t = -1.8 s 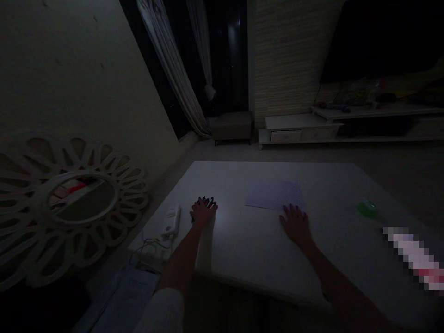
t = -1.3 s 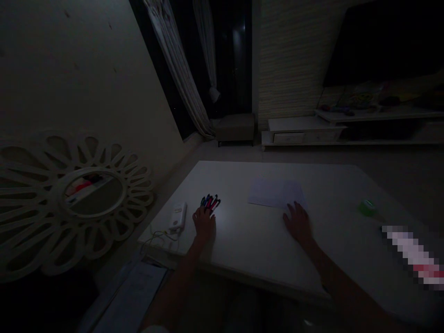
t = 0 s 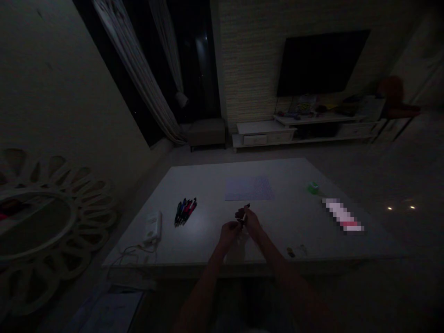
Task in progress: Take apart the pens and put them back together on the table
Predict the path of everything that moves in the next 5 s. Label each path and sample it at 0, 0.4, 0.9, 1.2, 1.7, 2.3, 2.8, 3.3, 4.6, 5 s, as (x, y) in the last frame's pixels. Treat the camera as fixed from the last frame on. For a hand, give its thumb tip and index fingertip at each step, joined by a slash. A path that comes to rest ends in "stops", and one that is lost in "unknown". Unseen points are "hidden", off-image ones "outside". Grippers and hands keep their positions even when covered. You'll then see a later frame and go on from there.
black and clear pen: (244, 216) (229, 216) (238, 224) stops
left hand: (242, 225)/(241, 227) (239, 220)/(237, 218) (234, 227)/(237, 223) (234, 228)/(236, 226) (234, 227)/(236, 226) (233, 227)/(235, 225) (234, 227)/(236, 225) (235, 226)/(236, 225) (237, 228)/(240, 220) (236, 228)/(238, 224)
right hand: (246, 205)/(238, 211) (238, 215)/(236, 222) (245, 220)/(247, 227) (245, 222)/(248, 228) (247, 219)/(249, 227) (246, 220)/(248, 225) (247, 221)/(248, 222) (249, 219)/(250, 226) (246, 222)/(246, 221) (247, 223)/(246, 222)

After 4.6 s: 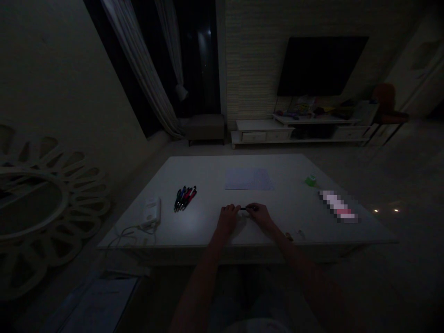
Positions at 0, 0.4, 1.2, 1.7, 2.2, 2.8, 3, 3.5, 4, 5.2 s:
black pen grip section: (245, 208) (245, 209) (251, 199) stops
thin pen ink refill: hidden hidden (240, 207) (240, 208) (240, 207) (254, 204) stops
left hand: (236, 214)/(240, 208) (235, 214)/(238, 211) (232, 214)/(235, 210) (231, 214)/(235, 211) (233, 214)/(235, 211) (233, 214)/(236, 212) (232, 214)/(236, 212) (240, 214)/(248, 209) (242, 207)/(244, 203) (253, 210)/(253, 206)
right hand: (246, 209)/(245, 209) (247, 209)/(246, 209) (253, 198)/(252, 196) (253, 202)/(253, 204) (254, 200)/(253, 201) (261, 205)/(260, 205) (259, 204)/(257, 204) (283, 208)/(281, 207) (289, 206)/(286, 207) (289, 207)/(287, 208)

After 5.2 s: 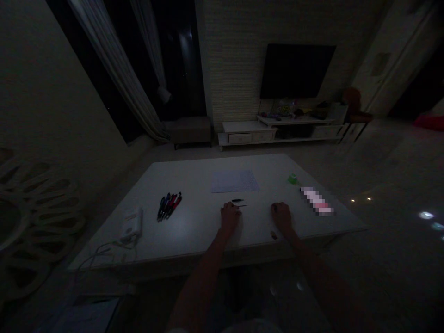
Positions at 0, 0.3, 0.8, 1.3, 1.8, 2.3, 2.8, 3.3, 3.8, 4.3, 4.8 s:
black and clear pen: (231, 206) (223, 209) (221, 211) (222, 211) (225, 212) (222, 209) (223, 211) stops
thin pen ink refill: (239, 206) (239, 206) (238, 206) (233, 208) (231, 210) (226, 205) (229, 207) stops
left hand: (239, 212)/(239, 209) (223, 210)/(227, 207) (222, 212)/(224, 210) (224, 214)/(226, 213) (227, 218)/(230, 215) (221, 212)/(224, 208) (224, 213)/(227, 212) stops
right hand: (274, 206)/(273, 207) (264, 208)/(262, 207) (240, 207)/(239, 207) (238, 207)/(235, 208) (229, 210)/(228, 207) (242, 206)/(239, 204) (240, 203)/(238, 203) (236, 205)/(236, 205) (231, 211)/(228, 206) (242, 207)/(240, 202) (242, 203)/(240, 202)

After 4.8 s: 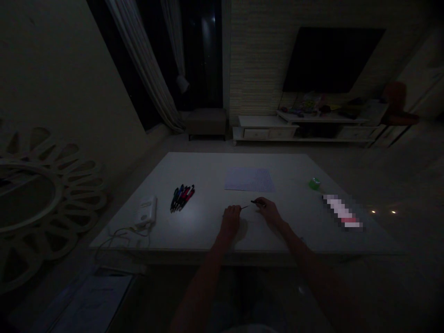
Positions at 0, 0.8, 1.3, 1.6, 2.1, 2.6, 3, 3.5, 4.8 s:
black pen grip section: (257, 203) (251, 209) (249, 211) (246, 212) hidden hidden hidden hidden hidden
right hand: (257, 204)/(254, 202) (250, 211)/(247, 208) (247, 209)/(247, 210) (246, 205)/(249, 215) (246, 208)/(249, 215) (249, 206)/(253, 217) stops

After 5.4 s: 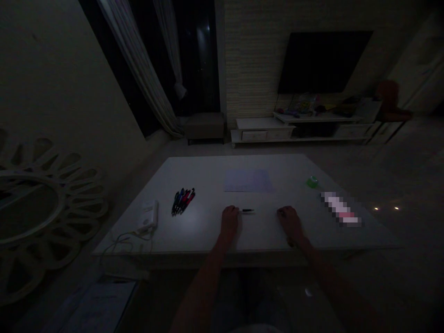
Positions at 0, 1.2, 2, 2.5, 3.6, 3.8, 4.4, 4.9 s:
black and clear pen: (241, 211) (261, 196) (261, 187) (262, 191) (243, 172) (240, 178) (241, 177) (246, 178)
left hand: (236, 214)/(239, 210) (233, 211)/(233, 206) (233, 211)/(234, 208) (233, 211)/(234, 202) (230, 201)/(231, 192) stops
right hand: (279, 211)/(277, 211) (265, 188)/(260, 198) (272, 180)/(263, 180) (273, 183)/(264, 184) (237, 171)/(236, 175) (234, 175)/(233, 179) stops

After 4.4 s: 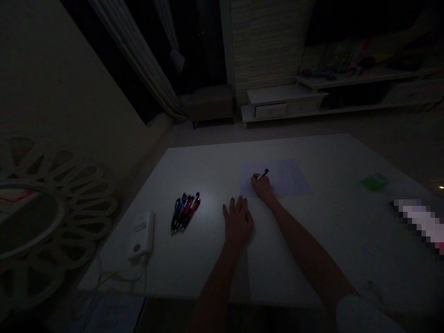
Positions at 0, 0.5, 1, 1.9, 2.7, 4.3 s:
black and clear pen: (262, 176) (268, 178) (262, 170) (318, 169) (322, 177) (322, 177)
left hand: (249, 214)/(247, 199) (248, 214)/(247, 200) (248, 214)/(246, 200) (246, 213)/(245, 199) (210, 213)/(212, 210) (195, 208)/(194, 212)
right hand: (253, 179)/(252, 182) (255, 176)/(252, 179) (255, 175)/(260, 164) (320, 172)/(322, 170) (330, 208)/(339, 198) (334, 218)/(336, 210)

